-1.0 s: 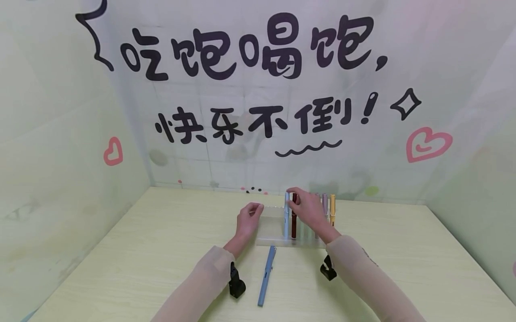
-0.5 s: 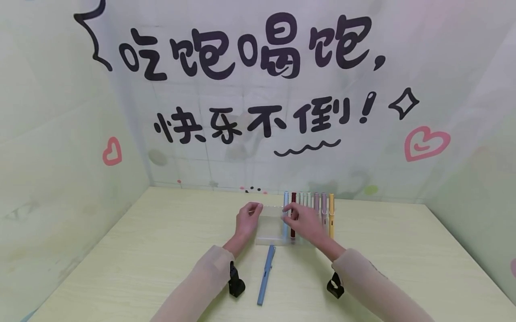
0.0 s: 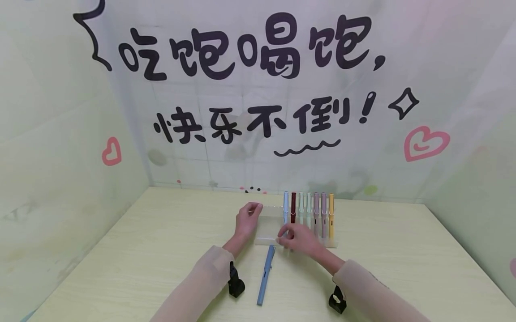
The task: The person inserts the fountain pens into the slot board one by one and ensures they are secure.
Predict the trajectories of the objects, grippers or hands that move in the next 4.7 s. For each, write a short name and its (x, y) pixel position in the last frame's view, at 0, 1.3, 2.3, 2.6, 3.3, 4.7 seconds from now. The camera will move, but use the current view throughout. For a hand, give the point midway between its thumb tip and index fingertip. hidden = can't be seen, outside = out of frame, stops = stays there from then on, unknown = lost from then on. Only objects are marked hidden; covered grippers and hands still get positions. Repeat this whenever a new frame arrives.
steel-blue fountain pen: (266, 275) (269, 278) (277, 281) (277, 279) (283, 261) (283, 211)
right hand: (271, 239) (263, 252) (261, 256) (261, 251) (267, 232) (275, 188)

